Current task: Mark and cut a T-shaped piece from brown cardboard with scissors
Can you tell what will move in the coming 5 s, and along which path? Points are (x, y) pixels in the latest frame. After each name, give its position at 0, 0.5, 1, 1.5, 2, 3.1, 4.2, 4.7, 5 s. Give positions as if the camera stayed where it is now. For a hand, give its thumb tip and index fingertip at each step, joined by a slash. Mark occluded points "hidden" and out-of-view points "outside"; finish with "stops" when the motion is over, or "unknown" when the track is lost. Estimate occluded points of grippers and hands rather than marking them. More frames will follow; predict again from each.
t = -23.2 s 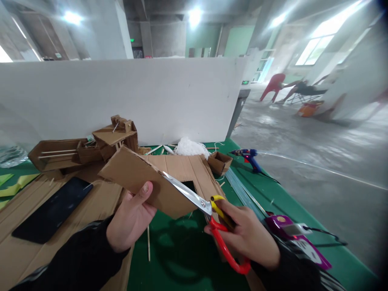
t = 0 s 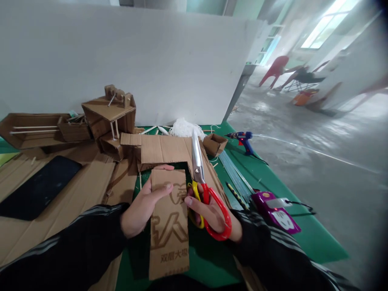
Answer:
red and yellow scissors: (201, 183) (204, 182) (208, 172) (219, 170) (208, 181) (212, 173) stops
rectangular cardboard piece printed on one side: (169, 220) (165, 219) (159, 204) (146, 207) (101, 223) (117, 241) stops
large notched cardboard sheet: (187, 150) (187, 150) (187, 150) (187, 150) (187, 150) (192, 136) (191, 145) stops
thin wooden stick: (141, 182) (141, 182) (141, 182) (141, 182) (141, 182) (134, 204) (143, 205) (144, 211) (144, 211)
left hand: (173, 183)/(168, 165) (171, 181)/(168, 165) (160, 168)/(158, 156) (158, 167)/(158, 159) (124, 190)/(123, 176) (134, 189)/(136, 187) (142, 180)/(141, 183) (171, 179)/(172, 171) (172, 176)/(173, 169)
right hand: (186, 197)/(188, 204) (190, 193)/(192, 198) (194, 181)/(197, 188) (206, 175)/(210, 176) (201, 197)/(211, 185) (210, 185)/(218, 171) (207, 181)/(215, 169) (210, 179)/(215, 170) (214, 181)/(215, 171)

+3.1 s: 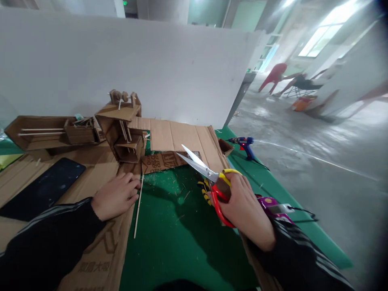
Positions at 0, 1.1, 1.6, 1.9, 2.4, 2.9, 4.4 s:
large notched cardboard sheet: (195, 141) (193, 149) stops
thin wooden stick: (138, 208) (146, 209) (147, 215) stops
left hand: (137, 192)/(139, 190) (145, 183)/(144, 187) (174, 182)/(175, 174) (175, 180)/(176, 173) (167, 182)/(169, 175) (165, 179)/(166, 172) (160, 187)/(166, 188)
right hand: (213, 190)/(221, 176) (210, 185)/(218, 173) (213, 183)/(217, 175) (217, 186)/(217, 176) (197, 183)/(193, 181) (173, 178)/(173, 171) (176, 257)/(171, 217)

